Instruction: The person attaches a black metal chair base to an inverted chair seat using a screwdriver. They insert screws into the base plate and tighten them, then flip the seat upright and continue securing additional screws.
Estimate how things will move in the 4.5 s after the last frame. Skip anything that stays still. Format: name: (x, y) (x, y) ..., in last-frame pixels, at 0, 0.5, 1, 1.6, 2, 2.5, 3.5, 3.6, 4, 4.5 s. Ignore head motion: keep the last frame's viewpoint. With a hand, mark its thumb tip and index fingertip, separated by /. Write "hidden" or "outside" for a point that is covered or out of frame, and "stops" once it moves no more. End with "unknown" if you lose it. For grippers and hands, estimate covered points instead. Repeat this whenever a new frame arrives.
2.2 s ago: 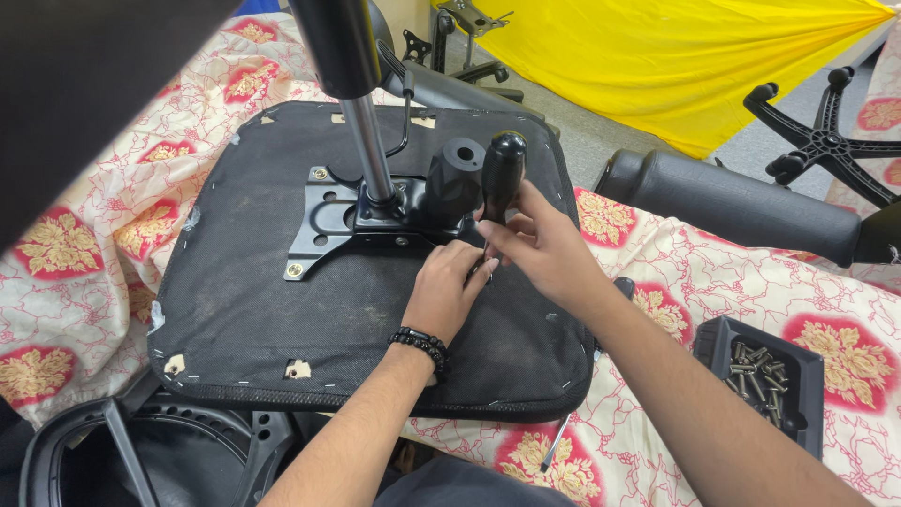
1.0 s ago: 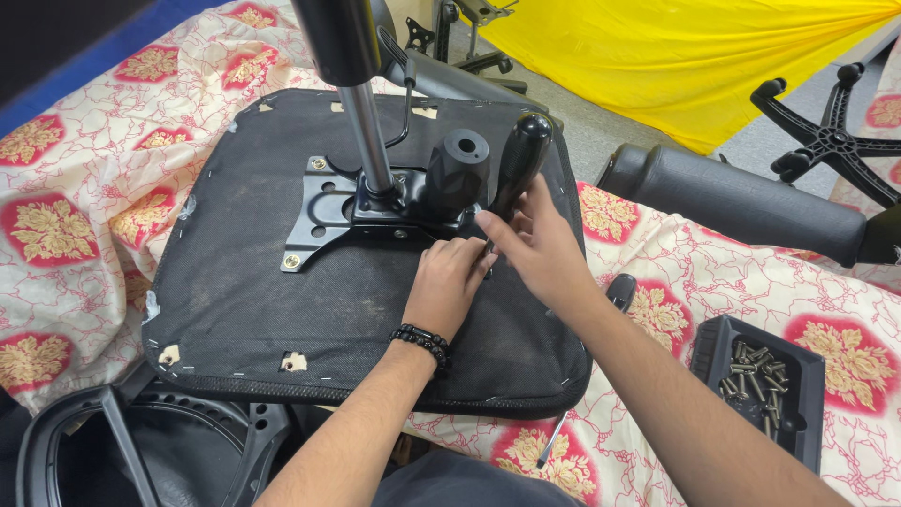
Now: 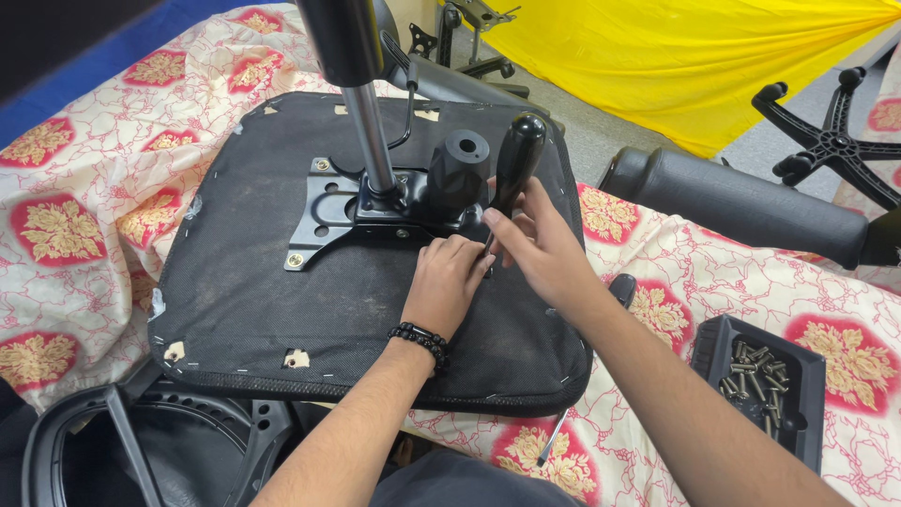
black-handled screwdriver: (510, 180) (506, 177) (504, 186) (511, 209) (511, 186) (503, 185) (491, 208) (482, 204) (493, 202) (500, 191)
right hand: (489, 219)/(491, 186) (494, 216)/(495, 178) (492, 228)/(495, 192) (486, 241)/(489, 209) (502, 224)/(498, 182) (491, 229)/(496, 178) (470, 246)/(489, 205) (466, 250)/(480, 208) (462, 244)/(482, 197) (475, 233)/(488, 188)

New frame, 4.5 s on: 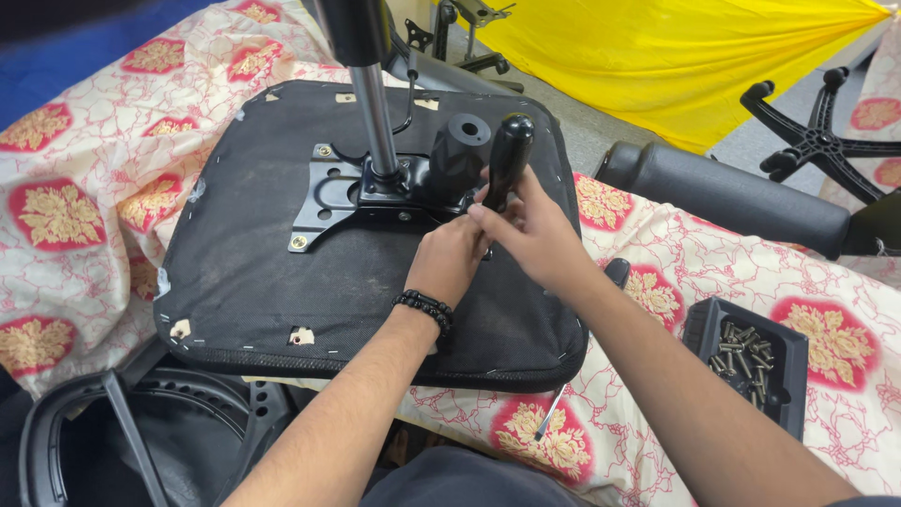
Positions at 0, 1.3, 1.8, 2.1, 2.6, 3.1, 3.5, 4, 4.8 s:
black-handled screwdriver: (503, 173) (502, 165) (516, 182) (520, 171) (508, 169) (501, 172) (502, 185) (515, 187) (511, 179)
right hand: (478, 212)/(490, 169) (490, 210)/(496, 173) (502, 220)/(496, 182) (489, 209)/(501, 179) (495, 212)/(497, 177) (501, 213)/(495, 182) (486, 223)/(495, 167) (499, 227)/(498, 187) (487, 219)/(500, 171)

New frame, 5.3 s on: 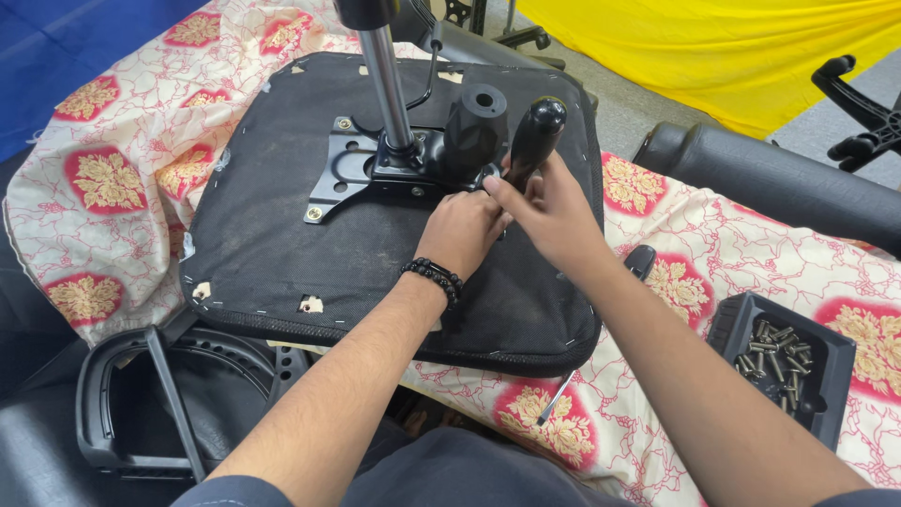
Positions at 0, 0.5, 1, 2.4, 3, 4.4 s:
black-handled screwdriver: (527, 152) (510, 145) (516, 156) stops
right hand: (491, 187)/(505, 163) (486, 188)/(495, 146) (493, 198)/(496, 160) (493, 185)/(500, 143) (481, 180)/(498, 150) (501, 188)/(505, 165)

